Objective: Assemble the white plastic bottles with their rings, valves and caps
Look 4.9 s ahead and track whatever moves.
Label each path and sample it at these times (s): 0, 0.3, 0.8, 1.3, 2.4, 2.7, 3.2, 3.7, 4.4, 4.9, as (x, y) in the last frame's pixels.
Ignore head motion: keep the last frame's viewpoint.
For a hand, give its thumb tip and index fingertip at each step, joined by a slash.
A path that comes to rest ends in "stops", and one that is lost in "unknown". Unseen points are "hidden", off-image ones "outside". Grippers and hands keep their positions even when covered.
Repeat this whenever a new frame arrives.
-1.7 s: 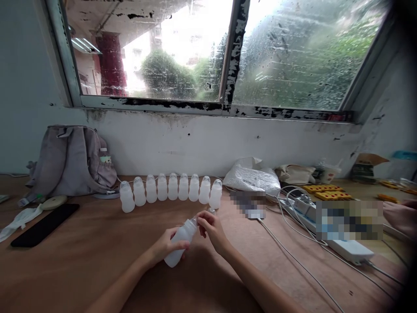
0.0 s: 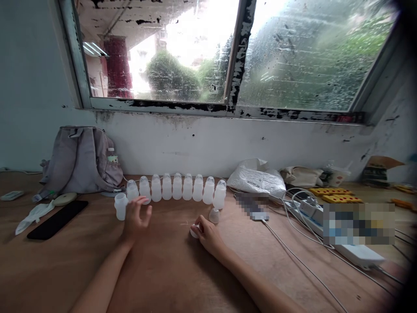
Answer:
white screw ring: (194, 232) (192, 232) (186, 231) (185, 227) (159, 216) (158, 216) stops
clear silicone nipple valve: (194, 227) (192, 228) (188, 230) (189, 226) (183, 214) stops
white plastic bottle: (132, 192) (132, 192) (132, 192) (132, 192) (132, 192) (132, 192) (132, 192) (132, 192) (134, 197) (167, 209)
clear dome cap: (131, 183) (131, 183) (131, 183) (131, 183) (131, 183) (131, 183) (131, 183) (131, 183) (132, 183) (161, 190)
white screw ring: (132, 188) (132, 188) (132, 188) (132, 188) (132, 188) (132, 188) (132, 188) (132, 188) (148, 191) (163, 195)
left hand: (150, 208)/(148, 201) (184, 236)/(188, 223) (190, 238)/(189, 224) (187, 235)/(189, 222) (161, 218)/(164, 209) (160, 218)/(161, 210) (146, 204)/(143, 196) (131, 204)/(108, 195) (136, 184)/(129, 183) (168, 196)/(162, 187)
right hand: (194, 226)/(196, 227) (194, 224)/(195, 229) (191, 229)/(188, 223) (194, 229)/(191, 225) (194, 211)/(192, 201) (202, 209)/(201, 200) (191, 214)/(185, 213) (193, 213)/(188, 210) (197, 212)/(191, 209) (196, 208)/(190, 207)

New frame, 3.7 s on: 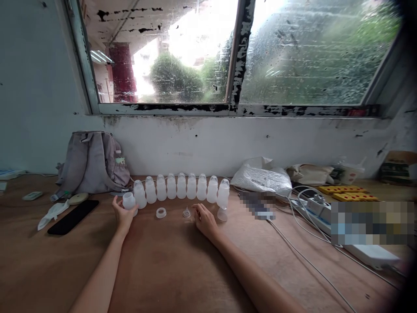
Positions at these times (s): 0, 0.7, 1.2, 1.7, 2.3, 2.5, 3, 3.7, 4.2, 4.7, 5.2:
white plastic bottle: (140, 196) (141, 196) (171, 206) (187, 226) (184, 230) (181, 227) (187, 220) (185, 215) (180, 226) (180, 216) (179, 215)
clear dome cap: (138, 183) (138, 183) (166, 189) (190, 205) (193, 204) (193, 203) (194, 202) (195, 203) (194, 203) (210, 195) (212, 209)
white screw ring: (139, 188) (153, 190) (167, 193) (188, 211) (191, 211) (190, 210) (192, 208) (191, 207) (190, 210) (186, 208) (183, 206)
left hand: (138, 203)/(117, 195) (142, 184)/(136, 183) (172, 194)/(166, 186) (194, 231)/(192, 218) (184, 232)/(196, 230) (182, 230)/(193, 231) (192, 228)/(191, 221) (185, 225)/(186, 207) (183, 231)/(192, 222) (186, 225)/(184, 207) (186, 222)/(182, 205)
right hand: (197, 212)/(192, 208) (201, 210)/(195, 207) (199, 206)/(194, 205) (187, 210)/(186, 204) (195, 205)/(190, 204) (195, 206)/(190, 202) (194, 206)/(191, 200) (193, 203)/(193, 203) (195, 203)/(190, 202) (208, 192)/(208, 193) (212, 210)/(211, 203)

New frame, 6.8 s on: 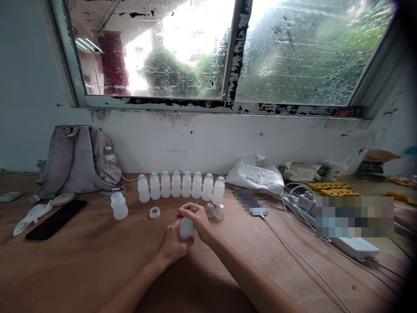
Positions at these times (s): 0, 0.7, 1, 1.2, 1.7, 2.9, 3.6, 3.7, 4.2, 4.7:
white plastic bottle: (186, 229) (172, 227) (177, 232) (177, 231) (178, 233) (150, 198) (134, 198) stops
white screw ring: (190, 214) (178, 206) (185, 212) (186, 211) (187, 212) (188, 210) (182, 224) (181, 225) (180, 227) (179, 223)
clear silicone nipple valve: (194, 210) (180, 199) (189, 206) (189, 205) (191, 206) (194, 209) (183, 218) (183, 219) (182, 222) hidden
left hand: (190, 238)/(189, 223) (174, 223)/(185, 218) (181, 229)/(190, 222) (181, 229)/(191, 222) (182, 225)/(191, 223) (157, 200)/(153, 192) (137, 194)/(134, 191) (136, 194)/(133, 191) (160, 209)/(162, 197) (180, 224)/(182, 219)
right hand: (180, 210)/(181, 212) (189, 204)/(185, 202) (190, 202)/(190, 207) (191, 203)/(189, 205) (192, 201)/(193, 206) (195, 200)/(194, 201) (183, 214)/(182, 216) (182, 216)/(181, 217) (178, 225)/(181, 219) (182, 222)/(181, 221)

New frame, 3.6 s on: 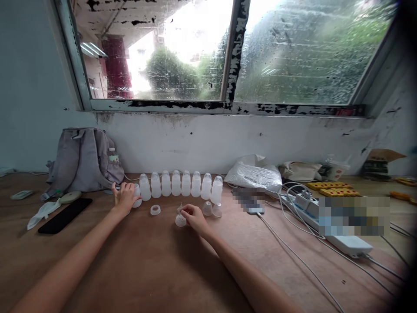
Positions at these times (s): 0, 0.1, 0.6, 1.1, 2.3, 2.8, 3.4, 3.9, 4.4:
white screw ring: (180, 221) (180, 222) (180, 223) (179, 219) (178, 216) (176, 216) (174, 211) (166, 209) (164, 209)
left hand: (139, 192)/(136, 190) (138, 193)/(135, 190) (160, 206)/(162, 196) (179, 221)/(181, 217) (178, 217)/(180, 210) (179, 218)/(180, 210) (173, 217)/(177, 206) (167, 213)/(166, 203) (171, 215)/(169, 207)
right hand: (181, 211)/(181, 213) (180, 213)/(179, 215) (177, 222)/(180, 217) (181, 219)/(180, 218) (179, 215)/(180, 214) (182, 216)/(179, 214) (184, 221)/(180, 213) (193, 213)/(189, 208) (191, 211)/(189, 208)

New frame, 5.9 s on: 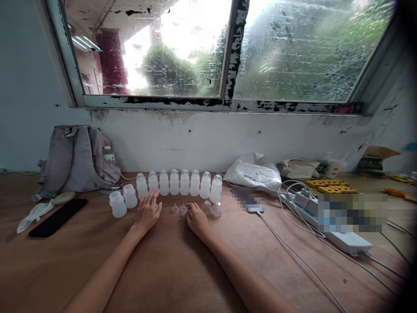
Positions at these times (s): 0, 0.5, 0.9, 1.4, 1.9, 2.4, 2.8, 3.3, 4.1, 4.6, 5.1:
white plastic bottle: (142, 187) (141, 187) (156, 200) (178, 216) (179, 225) (176, 224) (182, 217) (176, 220) (175, 220) (183, 222) (173, 223)
clear dome cap: (140, 176) (145, 180) (151, 185) (180, 202) (186, 200) (187, 198) (188, 199) (203, 194) (198, 208) stops
white screw ring: (141, 180) (146, 185) (152, 190) (180, 207) (184, 206) (185, 205) (186, 205) (178, 204) (177, 204) (187, 209) (180, 202)
clear silicone nipple valve: hidden hidden hidden hidden hidden hidden hidden (179, 198) (177, 198) (191, 205) (182, 195)
left hand: (159, 202)/(159, 191) (148, 180)/(148, 176) (157, 193)/(154, 184) (184, 223)/(178, 203) (185, 221)/(187, 217) (177, 215)/(188, 216) (188, 224)/(184, 207) (184, 218)/(180, 207) (182, 218)/(176, 206) (189, 227)/(186, 212) (175, 217)/(187, 217)
right hand: (190, 213)/(185, 207) (189, 213)/(185, 207) (189, 213)/(185, 207) (191, 204)/(186, 204) (190, 198)/(186, 202) (192, 197)/(186, 197) (190, 198)/(187, 199) (202, 194)/(203, 188) (196, 204)/(195, 197) (181, 204)/(181, 207) (186, 202)/(182, 201)

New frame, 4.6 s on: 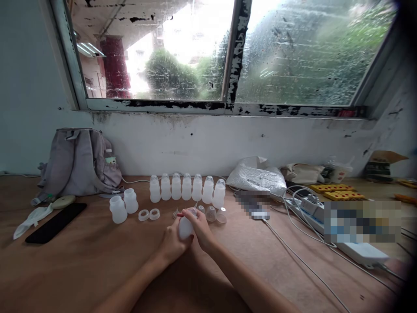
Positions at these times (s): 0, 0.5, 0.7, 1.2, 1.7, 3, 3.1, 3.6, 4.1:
white plastic bottle: (185, 229) (176, 231) (175, 229) (179, 233) (185, 235) (143, 194) stops
white screw ring: (190, 215) (182, 208) (183, 207) (190, 215) (193, 210) (185, 229) (185, 229) (185, 226) (181, 228)
clear silicone nipple valve: (194, 210) (184, 201) (187, 201) (195, 209) (198, 206) (188, 223) (188, 223) (187, 222) (184, 226)
left hand: (192, 235)/(188, 218) (177, 224)/(190, 224) (176, 218)/(188, 223) (180, 220)/(189, 227) (185, 227)/(184, 206) (146, 191)/(142, 185) (146, 192)/(143, 187) (178, 221)/(176, 209) (186, 233)/(185, 223)
right hand: (183, 210)/(184, 213) (189, 208)/(185, 207) (197, 202)/(191, 208) (197, 202)/(197, 210) (202, 200)/(201, 203) (185, 222)/(186, 222) (184, 225)/(186, 222) (188, 222)/(186, 224) (188, 226)/(182, 223)

